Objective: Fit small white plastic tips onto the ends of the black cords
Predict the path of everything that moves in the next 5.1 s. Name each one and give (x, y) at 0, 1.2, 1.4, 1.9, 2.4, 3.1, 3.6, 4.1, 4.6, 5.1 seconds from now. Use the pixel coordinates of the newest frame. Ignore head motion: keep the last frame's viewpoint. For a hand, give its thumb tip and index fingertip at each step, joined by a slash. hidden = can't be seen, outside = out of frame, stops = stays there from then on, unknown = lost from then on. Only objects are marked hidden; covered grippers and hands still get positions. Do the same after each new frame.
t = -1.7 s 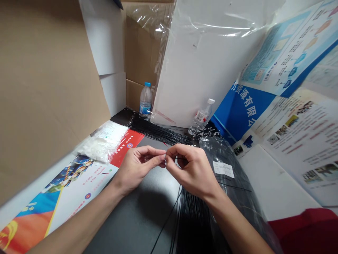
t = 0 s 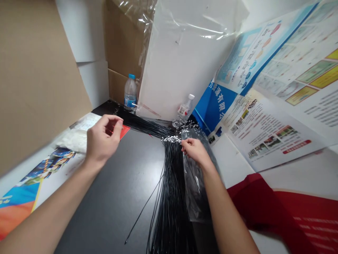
black cord: (153, 135) (142, 138) (150, 138) (149, 140) (154, 143) (155, 140) (150, 142) (150, 146) (152, 145) (193, 159)
left hand: (123, 122)/(124, 122) (136, 128)/(146, 135) (148, 141)/(148, 141) (145, 140)/(146, 139) (146, 141)/(146, 140) (146, 141)/(148, 139) (146, 141)/(147, 141) (150, 145)/(149, 137) (149, 144)/(149, 145) (148, 143)/(147, 146)
right hand: (180, 142)/(182, 146) (143, 143)/(144, 146) (153, 138)/(153, 141) (153, 141)/(155, 142) (162, 143)/(162, 148) (164, 143)/(162, 146) (153, 144)/(151, 146) (151, 147)/(152, 152) (155, 145)/(157, 151) (154, 145)/(157, 151)

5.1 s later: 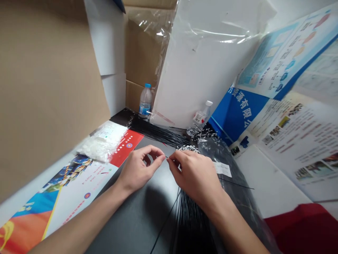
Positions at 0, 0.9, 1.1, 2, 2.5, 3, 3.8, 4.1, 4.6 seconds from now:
black cord: (222, 179) (174, 149) (167, 159) (164, 157) (211, 185) (210, 179) (171, 152) (169, 160) (162, 162)
left hand: (165, 156)/(164, 158) (157, 149)/(155, 152) (162, 154)/(160, 157) (163, 157)/(162, 157) (162, 153)/(160, 152) (161, 149)/(160, 161) (156, 149)/(153, 159) (160, 156)/(157, 167) (161, 158)/(159, 168)
right hand: (172, 157)/(175, 164) (194, 162)/(193, 160) (178, 160)/(177, 152) (163, 158)/(163, 163) (166, 158)/(167, 163) (166, 161)/(163, 162) (209, 137)/(201, 146) (166, 156)/(162, 154) (162, 161)/(162, 167)

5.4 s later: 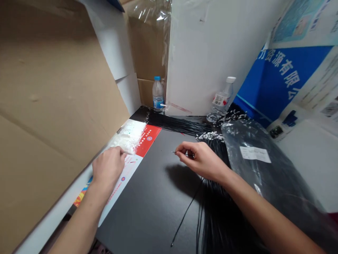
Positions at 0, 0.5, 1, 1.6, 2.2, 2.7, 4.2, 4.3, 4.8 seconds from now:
black cord: (185, 155) (186, 158) (182, 149) (182, 149) (190, 153) (182, 162) (172, 164) (173, 166) (187, 164)
small white plastic tip: hidden hidden (180, 148) (181, 147) hidden hidden hidden hidden (170, 155)
left hand: (127, 154)/(126, 157) (124, 158)/(123, 163) (181, 147)/(178, 147) (185, 148)/(181, 149) (176, 144)/(180, 147) (167, 136)/(180, 141) (165, 137)/(178, 139) stops
right hand: (181, 154)/(179, 157) (180, 156)/(177, 158) (184, 151)/(183, 154) (184, 150)/(181, 153) (185, 151)/(181, 152) (177, 160)/(173, 162) (176, 162)/(172, 163) (176, 162)/(172, 163) (176, 158)/(173, 161)

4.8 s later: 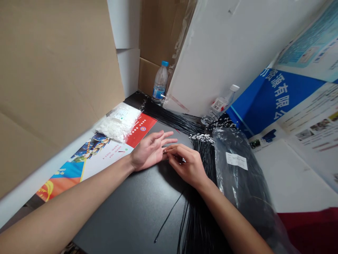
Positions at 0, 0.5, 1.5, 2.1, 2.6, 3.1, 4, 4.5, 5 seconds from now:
black cord: (181, 162) (184, 150) (182, 148) (183, 150) stops
small white plastic tip: (164, 150) (174, 144) (171, 143) (172, 145) (172, 144) (174, 147) stops
left hand: (164, 131)/(176, 134) (175, 146)/(172, 142) (175, 141)/(171, 141) (175, 144)/(171, 143) (175, 144)/(173, 141) (176, 147)/(175, 147) (179, 146)/(175, 146) (177, 146)/(175, 146) (180, 147)/(176, 148)
right hand: (170, 154)/(167, 157) (175, 145)/(172, 146) (175, 146)/(173, 149) (174, 146)/(173, 149) (176, 146)/(174, 149) (176, 148)/(173, 152) stops

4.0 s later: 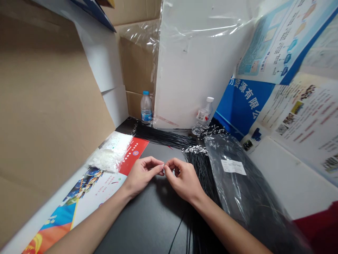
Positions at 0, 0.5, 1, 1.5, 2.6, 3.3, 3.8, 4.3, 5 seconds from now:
black cord: (172, 170) (171, 171) (172, 171) (173, 166) (171, 167) (178, 160) (172, 208) (182, 197) hidden
small white plastic tip: (164, 167) (162, 168) (164, 168) (161, 163) (162, 165) (144, 147) (163, 151) (197, 146) hidden
left hand: (166, 166)/(164, 167) (164, 167)/(163, 166) (166, 167)/(164, 168) (164, 162)/(161, 162) (164, 163)/(162, 163) (146, 147)/(144, 148) (168, 151)/(162, 150) (197, 146)/(198, 144) (187, 218)/(174, 187)
right hand: (165, 167)/(163, 172) (165, 168)/(163, 171) (165, 169)/(164, 173) (166, 165)/(163, 167) (166, 167)/(164, 169) (178, 164)/(175, 148) (227, 204)/(213, 188) (266, 197)/(244, 174) (246, 196)/(229, 179)

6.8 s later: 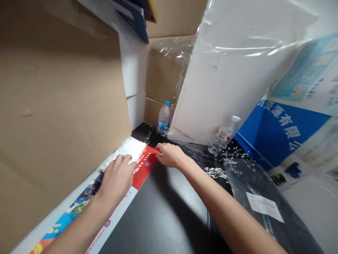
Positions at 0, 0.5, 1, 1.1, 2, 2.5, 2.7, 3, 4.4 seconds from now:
black cord: hidden hidden hidden hidden (177, 187) (179, 187) (178, 180) (178, 182) (186, 188)
small white plastic tip: hidden hidden hidden hidden hidden (166, 168) (177, 177) (176, 180) (178, 182)
left hand: (129, 167)/(134, 169) (131, 170)/(134, 173) (132, 173)/(133, 175) (134, 173)/(135, 175) (142, 172)/(149, 169) (166, 170)/(166, 167) (181, 180)/(177, 174) (180, 182)/(175, 177) (182, 181)/(176, 179)
right hand: (158, 154)/(157, 150) (155, 141)/(154, 142) unknown

